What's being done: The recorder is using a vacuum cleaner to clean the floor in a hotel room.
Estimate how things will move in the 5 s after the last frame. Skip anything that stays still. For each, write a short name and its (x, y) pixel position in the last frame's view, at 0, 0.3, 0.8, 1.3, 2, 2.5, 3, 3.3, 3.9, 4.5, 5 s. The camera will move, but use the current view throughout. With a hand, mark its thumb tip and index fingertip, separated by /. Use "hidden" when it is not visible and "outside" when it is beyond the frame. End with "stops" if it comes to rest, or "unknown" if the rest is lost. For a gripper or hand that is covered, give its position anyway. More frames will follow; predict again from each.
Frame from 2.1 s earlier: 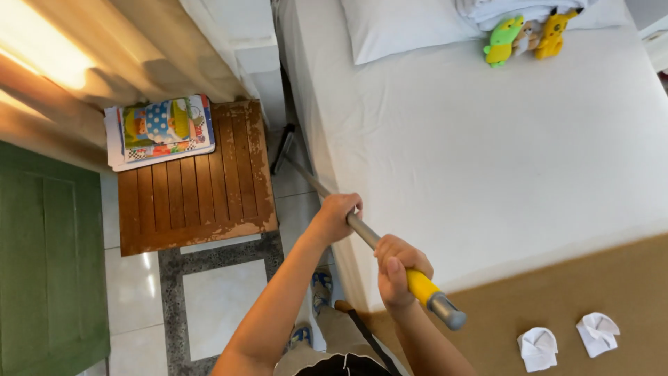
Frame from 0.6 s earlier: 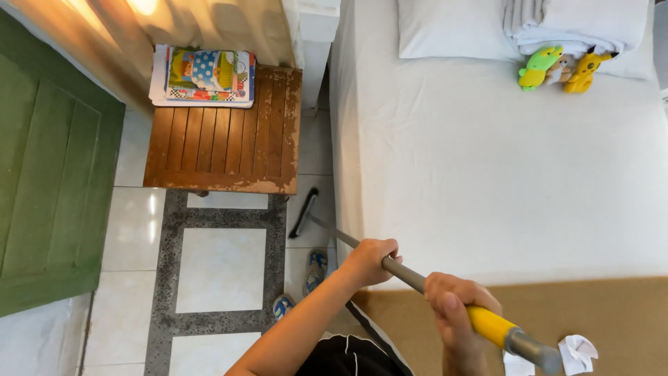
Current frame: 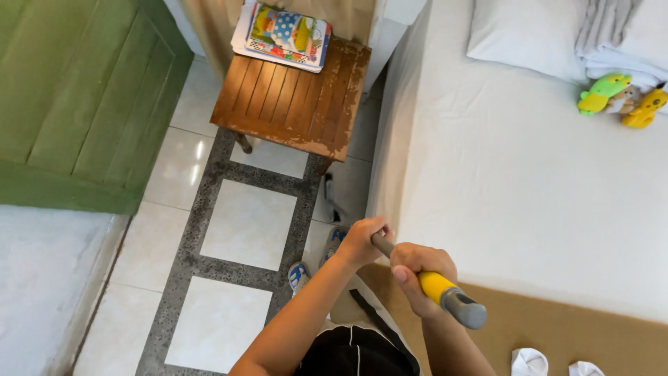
gray broom with yellow grip: (383, 245) (356, 274) (292, 208) (327, 236) (254, 237) (206, 127) (184, 60) (161, 0) outside outside outside
left hand: (394, 233)/(385, 233) (363, 245)/(348, 247) (308, 187)/(298, 184) (333, 211)/(328, 209) (273, 227)/(268, 226) (229, 116)/(225, 121) (204, 79)/(197, 85) (190, 18)/(185, 26) outside outside outside
right hand: (393, 267)/(413, 281) (391, 328)/(418, 319) (278, 256)/(292, 248) (348, 271)/(373, 268) (239, 243)/(260, 243) (180, 135)/(211, 127) outside outside outside outside outside

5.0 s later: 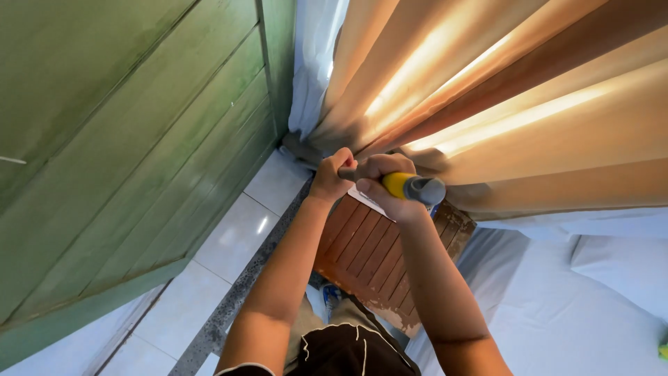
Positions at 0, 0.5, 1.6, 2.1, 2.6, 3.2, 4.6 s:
gray broom with yellow grip: (349, 173) (387, 256) (319, 322) outside outside outside outside
left hand: (358, 161)/(349, 164) (381, 221)/(374, 224) (330, 284)/(325, 282) (255, 365)/(252, 363) (302, 361)/(299, 357) outside outside
right hand: (358, 184)/(380, 187) (429, 309)/(452, 308) outside outside outside outside outside

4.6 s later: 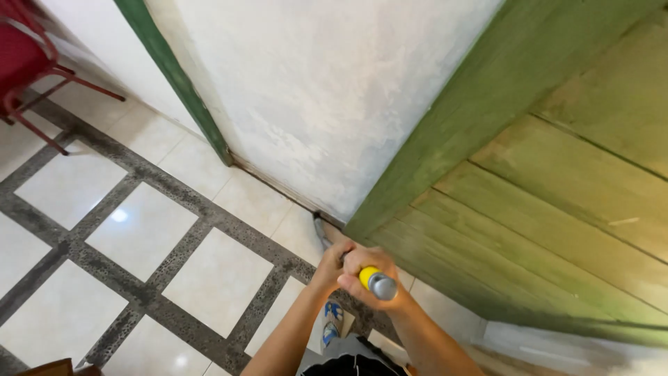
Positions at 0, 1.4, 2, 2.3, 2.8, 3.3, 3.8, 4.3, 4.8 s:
gray broom with yellow grip: (343, 258) (266, 206) (201, 196) (198, 184) (187, 157) (211, 103) (168, 127) (170, 167) (122, 189)
left hand: (362, 265)/(356, 254) (290, 209)/(283, 207) (232, 200)/(227, 198) (221, 183)/(211, 192) (218, 160)/(210, 164) (234, 110)/(226, 121) (182, 132)/(177, 137) (208, 171)/(203, 172) (144, 181)/(146, 190)
right hand: (343, 274)/(358, 277) (263, 191)/(271, 195) (180, 186)/(198, 185) (191, 159)/(213, 164) (160, 137)/(175, 134) (201, 57)/(210, 63) (160, 98)/(173, 100) (134, 123)/(147, 122) (117, 179)/(117, 158)

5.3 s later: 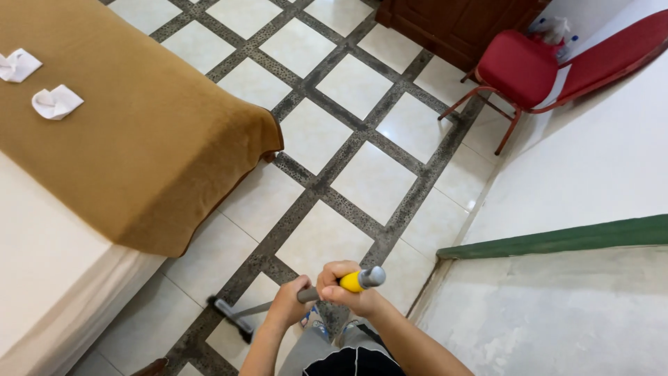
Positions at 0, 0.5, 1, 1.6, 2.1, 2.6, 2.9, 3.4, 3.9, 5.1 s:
gray broom with yellow grip: (308, 295) (313, 266) (260, 254) (310, 169) (295, 159) (338, 139) (331, 152) (366, 119) (372, 168) (387, 143)
left hand: (314, 298)/(307, 292) (340, 255)/(335, 257) (275, 257)/(268, 253) (328, 175)/(319, 178) (305, 170)/(298, 167) (346, 146)/(340, 148) (337, 170)/(329, 167) (379, 138)/(371, 136) (369, 205)/(370, 207) (380, 177)/(386, 174)
right hand: (324, 293)/(338, 293) (292, 319)/(313, 313) (266, 239)/(282, 234) (320, 166)/(337, 158) (307, 144)/(321, 142) (354, 133)/(370, 131) (348, 122)/(363, 125) (371, 110)/(388, 111) (357, 123)/(362, 135) (395, 115)/(395, 128)

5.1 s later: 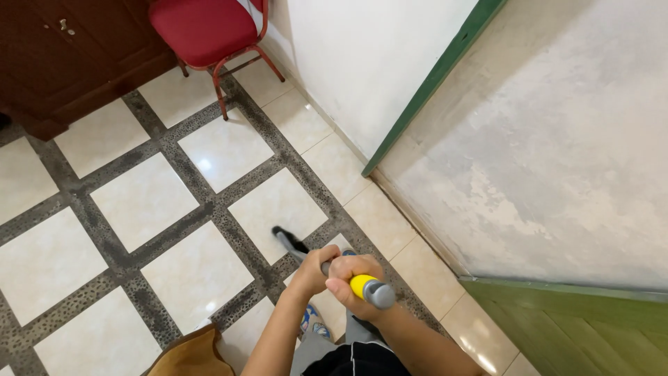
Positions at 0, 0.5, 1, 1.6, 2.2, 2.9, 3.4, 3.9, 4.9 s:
gray broom with yellow grip: (327, 268) (426, 212) (388, 176) (392, 112) (321, 73) (322, 44) outside outside outside
left hand: (344, 270)/(341, 260) (430, 218)/(420, 216) (382, 193)/(376, 185) (401, 131)/(396, 127) (331, 100)/(326, 96) (335, 75)/(329, 71) (353, 8)/(343, 15) (319, 1)/(314, 3) outside
right hand: (329, 279)/(346, 284) (451, 236)/(464, 233) (423, 169)/(432, 173) (399, 96)/(410, 100) (333, 39)/(345, 41) (328, 5)/(340, 11) outside outside outside

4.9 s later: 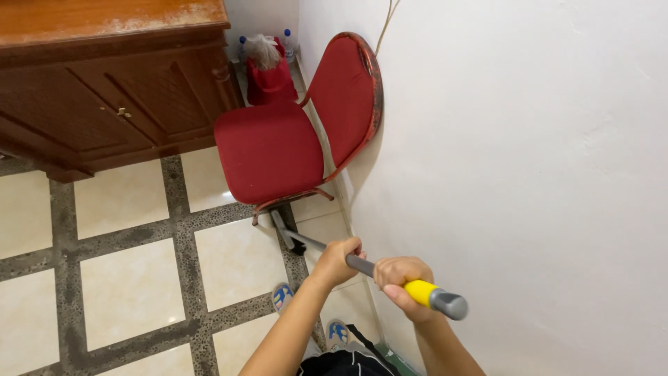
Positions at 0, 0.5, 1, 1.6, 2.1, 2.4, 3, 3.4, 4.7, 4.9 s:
gray broom with yellow grip: (360, 265) (333, 226) (276, 251) (244, 224) (204, 155) (188, 137) (186, 99) (148, 94) (53, 63) (65, 66)
left hand: (365, 253)/(356, 254) (353, 219)/(346, 221) (293, 245)/(281, 249) (269, 218)/(258, 221) (217, 149)/(211, 157) (219, 138)/(212, 145) (212, 113)/(204, 119) (184, 107)/(176, 112) (113, 82)/(105, 88) (133, 84)/(126, 90)
right hand: (386, 287)/(402, 290) (331, 247)/(348, 249) (285, 250)/(303, 253) (240, 222)/(257, 228) (214, 128)/(230, 138) (163, 126)/(185, 126) (169, 59)/(190, 61) (123, 54)/(143, 63) outside/(9, 17) outside/(5, 26)

